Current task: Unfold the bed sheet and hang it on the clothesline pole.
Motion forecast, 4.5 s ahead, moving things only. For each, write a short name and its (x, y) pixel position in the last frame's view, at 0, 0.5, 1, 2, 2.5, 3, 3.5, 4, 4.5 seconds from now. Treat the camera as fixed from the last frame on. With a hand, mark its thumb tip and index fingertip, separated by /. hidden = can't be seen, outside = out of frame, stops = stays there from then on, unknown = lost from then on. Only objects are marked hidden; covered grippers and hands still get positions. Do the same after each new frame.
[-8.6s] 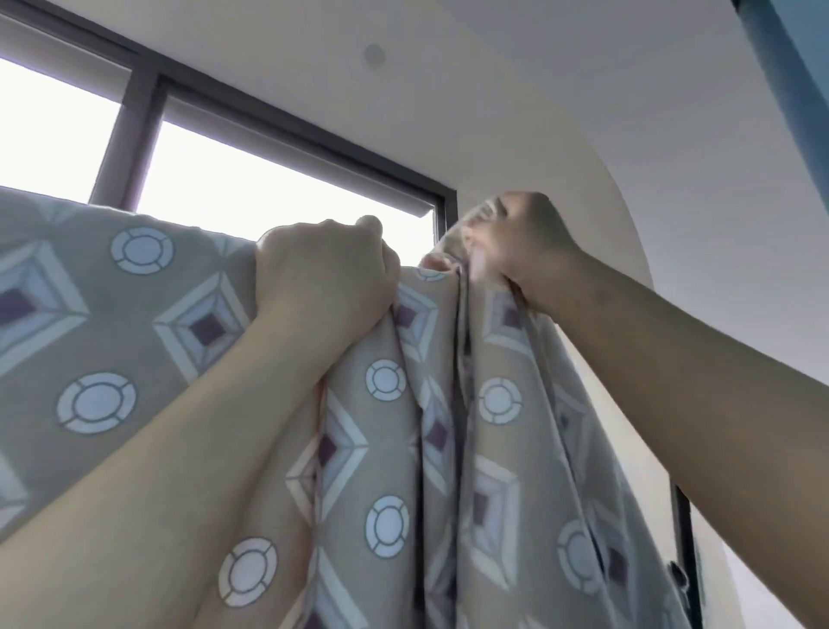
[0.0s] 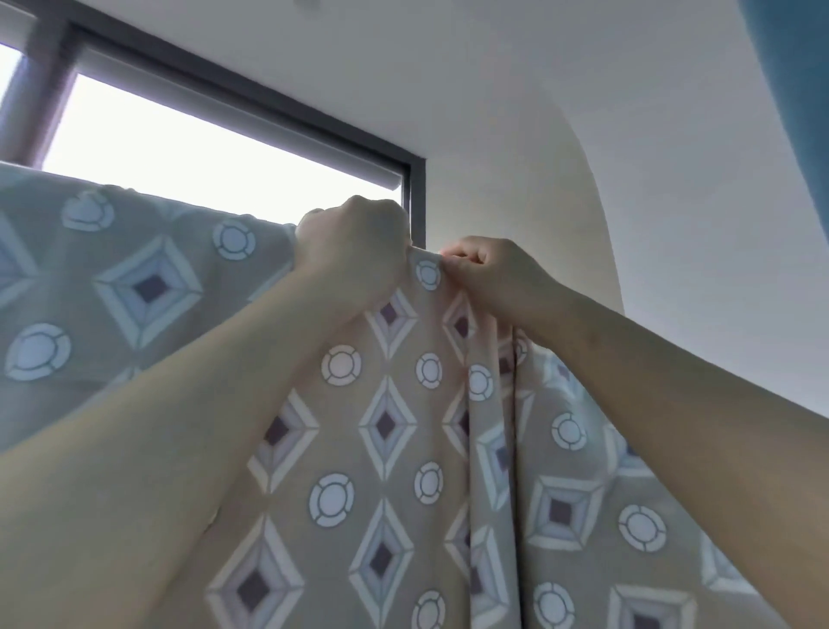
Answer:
beige diamond-patterned bed sheet: (376, 441) (290, 433) (289, 448) (269, 414) (353, 426) (367, 421) (361, 418) (359, 444) (328, 470)
right hand: (437, 252)/(423, 262) (371, 219)/(367, 257) (348, 220)/(330, 246) (521, 341)/(528, 343) (563, 385)/(561, 417) (562, 377)/(560, 357) (545, 371)/(551, 380) (596, 455)/(594, 469) (575, 494)/(578, 506)

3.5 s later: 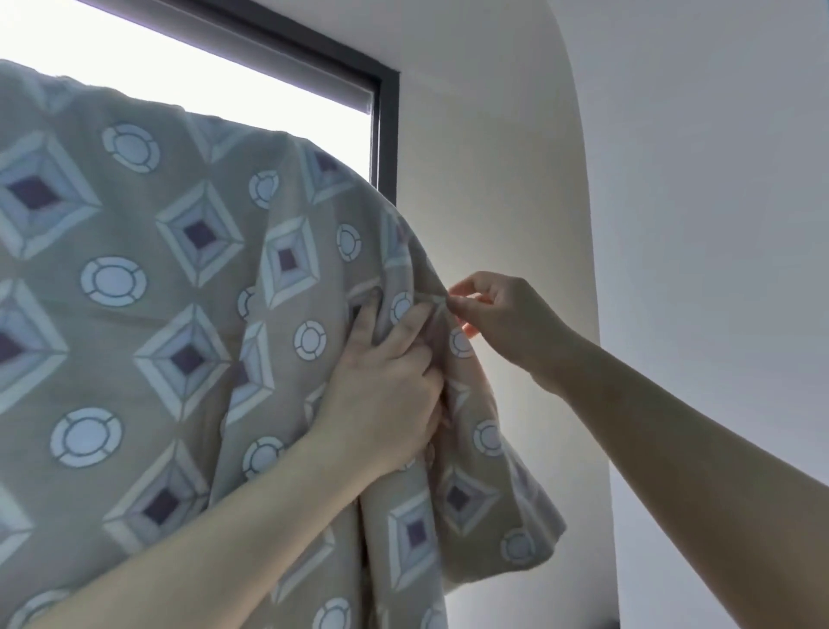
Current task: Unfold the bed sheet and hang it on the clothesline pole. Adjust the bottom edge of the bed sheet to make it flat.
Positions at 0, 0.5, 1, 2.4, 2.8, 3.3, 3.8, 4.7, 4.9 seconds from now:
beige diamond-patterned bed sheet: (233, 350) (232, 381) (194, 409) outside stops
left hand: (434, 383)/(419, 375) (427, 475)/(417, 465) (385, 559)/(371, 563) outside outside outside outside outside outside
right hand: (437, 292)/(441, 302) (503, 396)/(503, 411) (464, 439)/(473, 453) outside outside outside outside outside outside

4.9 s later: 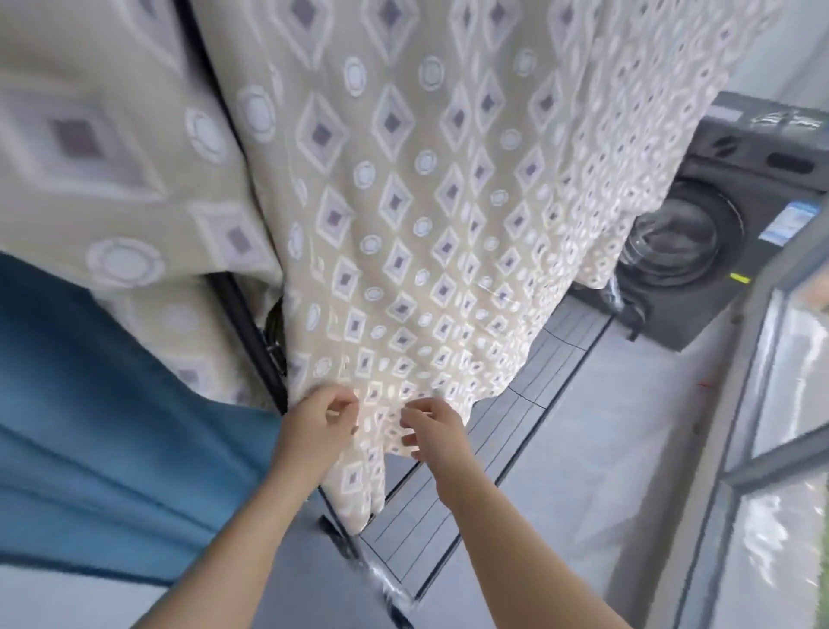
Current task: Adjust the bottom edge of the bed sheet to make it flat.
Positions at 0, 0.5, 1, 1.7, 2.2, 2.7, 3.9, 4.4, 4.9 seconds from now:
beige diamond-patterned bed sheet: (402, 195) (402, 195) (402, 195) (383, 260) (379, 290) (396, 286) (365, 331) (351, 357) (365, 345)
left hand: (351, 406)/(360, 404) (369, 406)/(379, 400) (380, 454)/(373, 464) (370, 448)/(354, 455) (412, 499)/(402, 485) (406, 520)/(421, 504) (365, 492)/(345, 496) (355, 505)/(331, 491) (368, 480)/(370, 483)
right hand: (405, 414)/(403, 414) (424, 391)/(420, 391) (405, 434)/(403, 437) (413, 440)/(412, 445) (414, 421)/(412, 453) (462, 433)/(456, 435) (427, 400)/(425, 402) (393, 386)/(394, 393) (413, 385)/(415, 389)

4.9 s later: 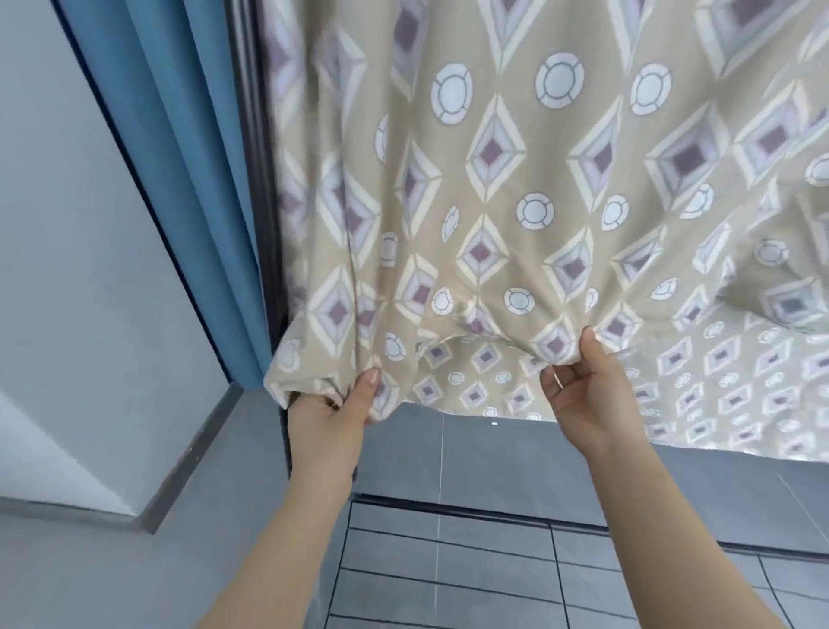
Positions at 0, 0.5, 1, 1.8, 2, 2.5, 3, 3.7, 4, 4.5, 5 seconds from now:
beige diamond-patterned bed sheet: (544, 208) (580, 221) (598, 214) (575, 210) (575, 207) (553, 214) (579, 214) (602, 229) (619, 241) (667, 254) (682, 262)
left hand: (374, 367)/(370, 369) (383, 431)/(377, 424) (202, 429)/(255, 387) (227, 416)/(225, 403) (243, 387)/(245, 373) (243, 389)/(240, 402) (540, 461)/(532, 456) (591, 467)/(566, 437) (563, 449)/(550, 445) (657, 459)/(648, 447) (632, 434)/(617, 423)
right hand: (577, 326)/(575, 337) (599, 421)/(600, 431) (619, 456)/(616, 469) (608, 463)/(601, 462) (594, 441)/(593, 445) (566, 425)/(562, 427) (569, 482)/(561, 481) (790, 499)/(784, 489) (740, 507)/(735, 507) outside/(826, 502) outside

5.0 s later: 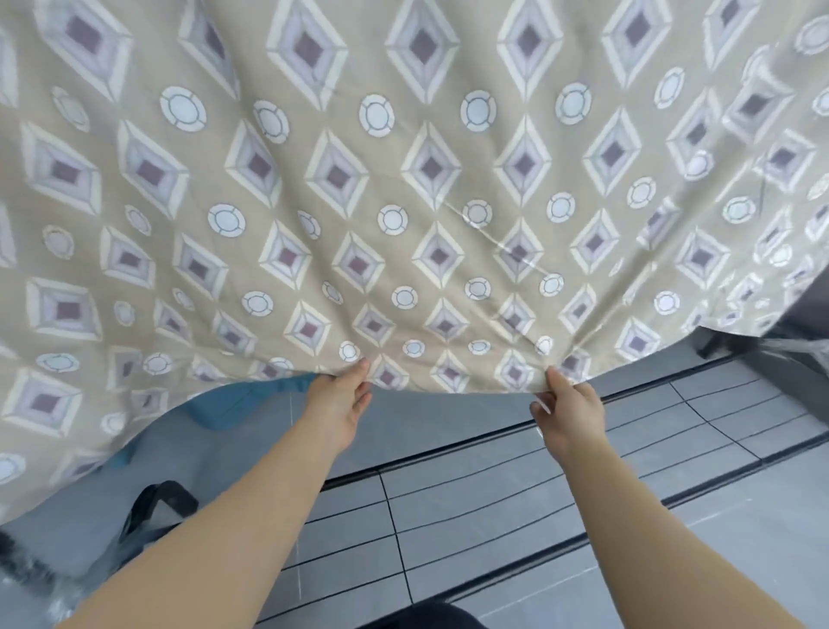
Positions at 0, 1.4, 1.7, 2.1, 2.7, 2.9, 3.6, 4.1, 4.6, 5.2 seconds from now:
beige diamond-patterned bed sheet: (402, 201) (458, 201) (480, 215) (514, 219) (632, 162) (625, 155) (640, 180) (685, 174) (746, 161) (791, 138)
left hand: (371, 362)/(367, 357) (473, 352)/(470, 344) (479, 362)/(476, 346) (576, 352)/(570, 333) (636, 301)/(637, 302) (618, 298)/(607, 297) (642, 325)/(642, 323) (715, 313)/(712, 306) (752, 268)/(753, 266) (794, 245)/(791, 249)
right hand: (546, 372)/(551, 377) (602, 318)/(596, 320) (603, 358)/(606, 367) (662, 333)/(641, 326) (746, 278)/(736, 277) (733, 276)/(721, 278) (706, 328)/(710, 326) outside/(811, 246) outside outside

